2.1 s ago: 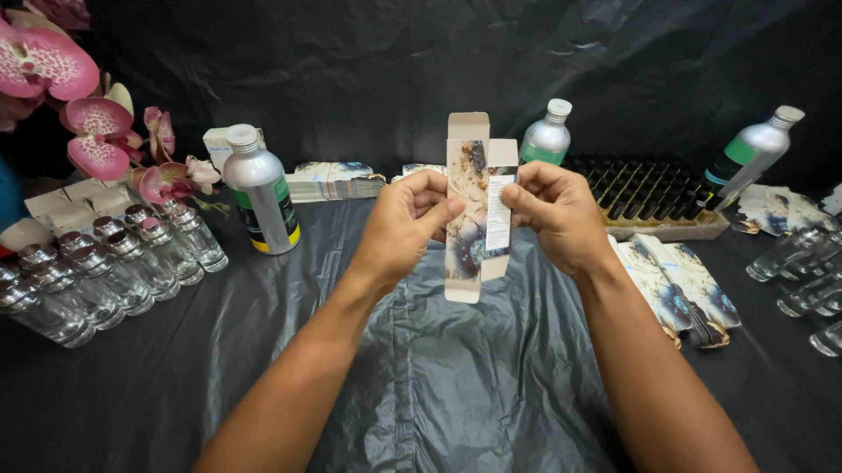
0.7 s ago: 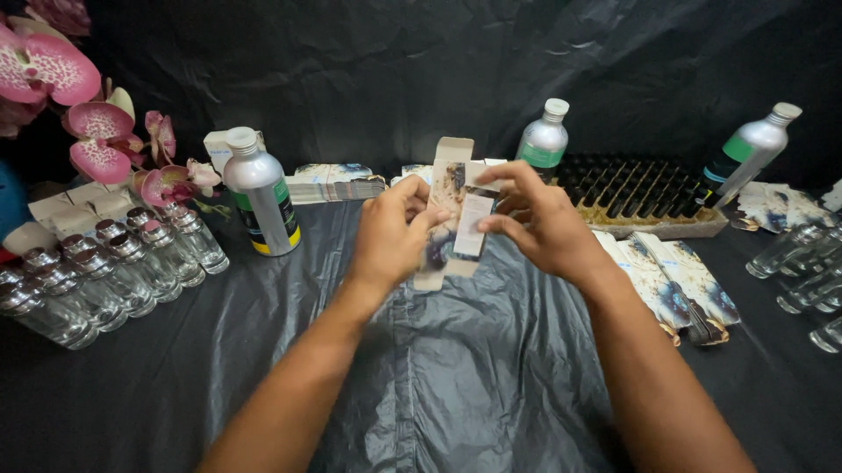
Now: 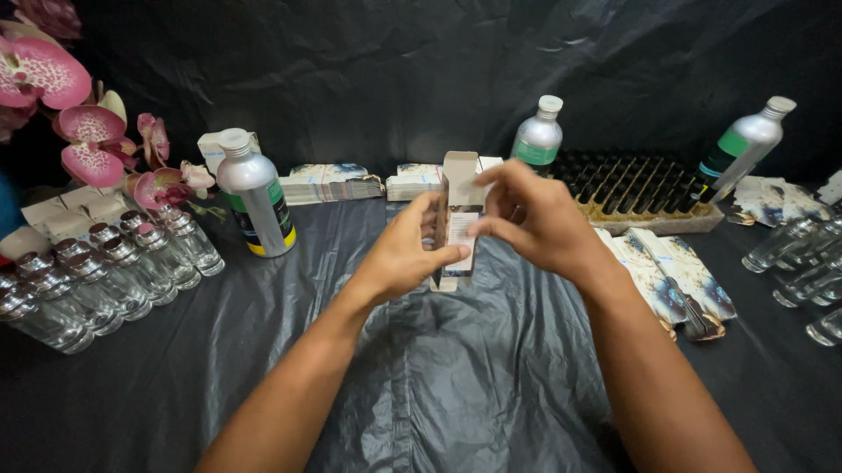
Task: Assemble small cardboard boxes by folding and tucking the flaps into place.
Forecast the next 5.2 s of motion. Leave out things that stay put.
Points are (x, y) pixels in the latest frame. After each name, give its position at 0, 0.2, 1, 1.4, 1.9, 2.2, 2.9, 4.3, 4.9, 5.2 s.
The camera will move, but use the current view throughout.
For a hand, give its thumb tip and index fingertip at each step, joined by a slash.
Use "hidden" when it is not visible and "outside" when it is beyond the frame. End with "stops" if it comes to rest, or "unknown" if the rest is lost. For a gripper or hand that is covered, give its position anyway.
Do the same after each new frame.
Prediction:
small floral-print cardboard box: (458, 230) (469, 234) (496, 257) (498, 258) (499, 259) (498, 259) (499, 261) (487, 251) (487, 261) (489, 265)
left hand: (466, 251)/(454, 198) (472, 259)/(461, 203) (499, 278)/(499, 229) (503, 278)/(501, 231) (505, 279)/(503, 231) (506, 279)/(503, 232) (507, 279)/(503, 233) (490, 271)/(472, 206) (507, 286)/(494, 240) (506, 286)/(499, 238)
right hand: (470, 228)/(476, 183) (522, 150)/(513, 142) (502, 194)/(493, 187) (496, 194)/(493, 193) (498, 195)/(493, 190) (506, 194)/(492, 187) (494, 196)/(489, 188) (498, 273)/(487, 216) (506, 185)/(496, 188) (499, 191)/(493, 193)

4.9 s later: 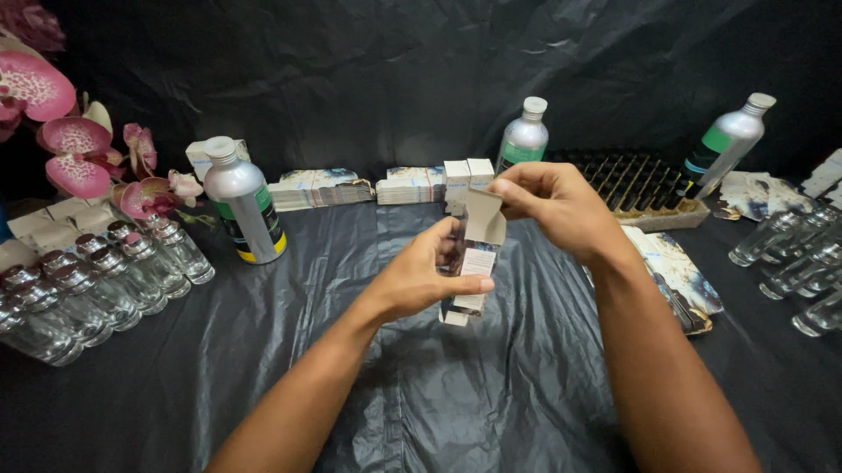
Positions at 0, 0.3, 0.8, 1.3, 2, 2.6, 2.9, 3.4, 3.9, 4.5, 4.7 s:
small floral-print cardboard box: (474, 261) (475, 266) (479, 268) (480, 268) (481, 270) (480, 269) (481, 268) (472, 241) (469, 245) stops
left hand: (493, 286)/(480, 241) (492, 286)/(485, 238) (501, 283)/(492, 240) (501, 282)/(491, 240) (503, 286)/(492, 244) (499, 284)/(484, 243) (500, 288)/(484, 245) (477, 256)/(452, 178) (480, 252)/(466, 192) (478, 250)/(449, 205) (479, 251)/(449, 206)
right hand: (490, 185)/(481, 189) (483, 191)/(477, 194) (490, 207)/(482, 197) (491, 207)/(483, 195) (485, 209)/(482, 199) (499, 206)/(485, 196) (494, 217)/(479, 194) (506, 175)/(509, 163) (496, 197)/(485, 194) (472, 204)/(472, 191) (475, 204)/(474, 196)

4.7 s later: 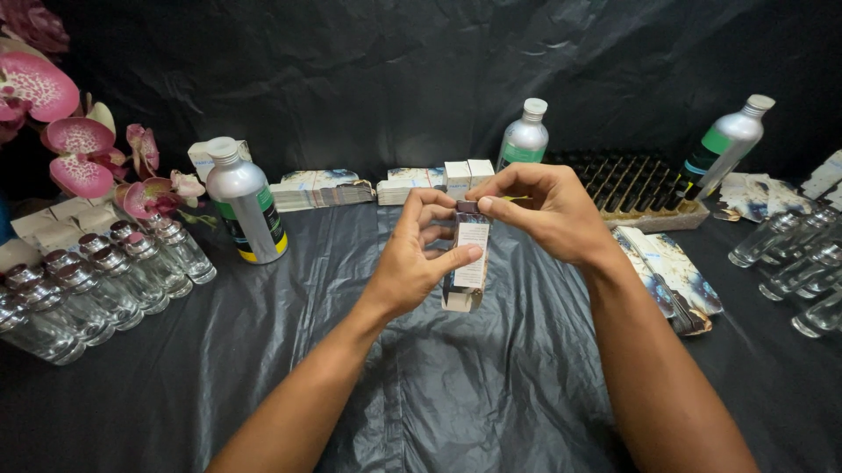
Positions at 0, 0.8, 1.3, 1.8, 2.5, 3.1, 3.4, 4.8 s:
small floral-print cardboard box: (468, 251) (467, 252) (471, 233) (568, 255) (582, 247) (537, 251) (501, 262) (473, 270)
small perfume bottle with black cap: hidden hidden hidden hidden hidden (592, 168) (527, 210) hidden
left hand: (479, 251)/(450, 206) (479, 246)/(467, 203) (459, 229)/(418, 195) (573, 281)/(564, 239) (589, 261)/(578, 227) (544, 269)/(533, 236) (508, 278)/(496, 242) (480, 284)/(464, 231)
right hand: (475, 204)/(475, 196) (475, 219)/(476, 209) (491, 249)/(490, 191) (598, 167)/(590, 149) (603, 203)/(599, 194) (615, 150)/(613, 135) (546, 194)/(541, 177) (485, 228)/(487, 224)

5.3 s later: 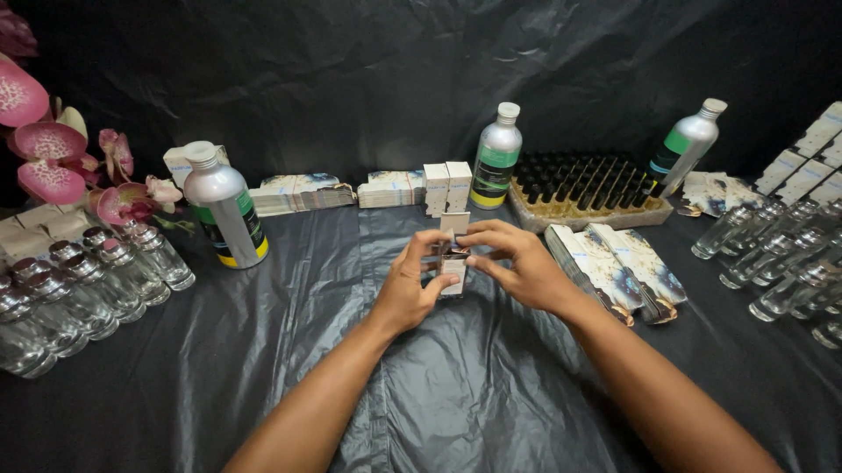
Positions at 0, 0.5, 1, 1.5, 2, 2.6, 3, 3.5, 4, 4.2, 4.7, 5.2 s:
small floral-print cardboard box: (453, 267) (451, 267) (450, 267) (449, 266) (446, 263) (402, 209) (410, 191) (413, 190) (414, 190) (415, 189) (436, 188) hidden
left hand: (460, 276)/(447, 237) (454, 266)/(451, 242) (455, 266)/(437, 244) (454, 265)/(442, 239) (472, 288)/(446, 236) (407, 212)/(399, 177) (414, 193)/(412, 165) (417, 191)/(416, 163) (419, 196)/(415, 165) (426, 198)/(416, 162) (445, 187)/(441, 154) (458, 183)/(455, 151)
right hand: (469, 258)/(461, 242) (457, 228)/(456, 223) (452, 242)/(456, 240) (452, 244)/(458, 245) (449, 261)/(458, 239) (464, 207)/(456, 186) (461, 202)/(441, 159) (463, 206)/(442, 165) (463, 207)/(440, 166) (465, 205)/(440, 160) (485, 184)/(456, 150) (466, 180)/(456, 160)

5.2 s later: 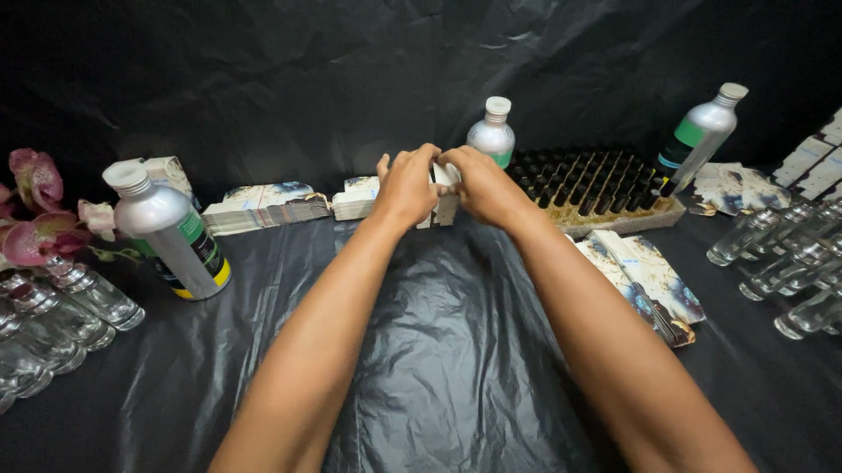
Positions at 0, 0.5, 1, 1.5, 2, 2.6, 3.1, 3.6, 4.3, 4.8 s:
small floral-print cardboard box: hidden hidden hidden hidden (421, 202) (392, 199) stops
small floral-print cardboard box: (658, 279) (658, 279) (658, 279) (658, 279) (658, 279) (658, 279) (663, 279) (671, 262) (493, 249) (397, 242)
left hand: (443, 191)/(439, 155) (438, 190)/(434, 162) (441, 192)/(434, 173) (439, 193)/(428, 164) (436, 175)/(429, 162) (587, 211)/(585, 207) (639, 285)/(637, 282) (672, 263)/(657, 240) (530, 250)/(500, 199) (412, 230)/(405, 226)
right hand: (451, 188)/(439, 166) (448, 185)/(433, 166) (449, 189)/(432, 168) (453, 188)/(439, 167) (454, 188)/(440, 163) (593, 217)/(592, 216) (656, 286)/(677, 273) (679, 261)/(695, 249) (491, 292)/(476, 204) (392, 241)/(410, 213)

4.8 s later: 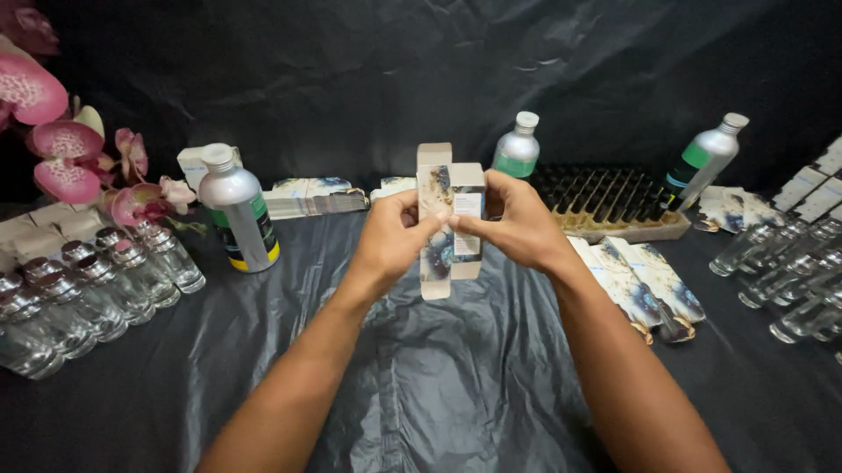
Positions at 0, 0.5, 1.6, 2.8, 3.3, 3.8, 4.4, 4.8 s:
small floral-print cardboard box: (447, 221) (444, 213) (452, 210) (452, 218) (474, 243) (483, 258) (488, 264) (487, 256)
left hand: (459, 213)/(452, 210) (436, 212)/(425, 187) (451, 198)/(443, 192) (474, 250)/(449, 193) (476, 275)/(476, 229) (485, 280)/(482, 235) (477, 270)/(472, 218) (507, 280)/(473, 208)
right hand: (444, 220)/(459, 198) (444, 210)/(455, 199) (472, 194)/(476, 194) (468, 230)/(473, 188) (522, 152)/(497, 166) (487, 194)/(483, 185) (482, 206)/(476, 195) (485, 200)/(484, 189)

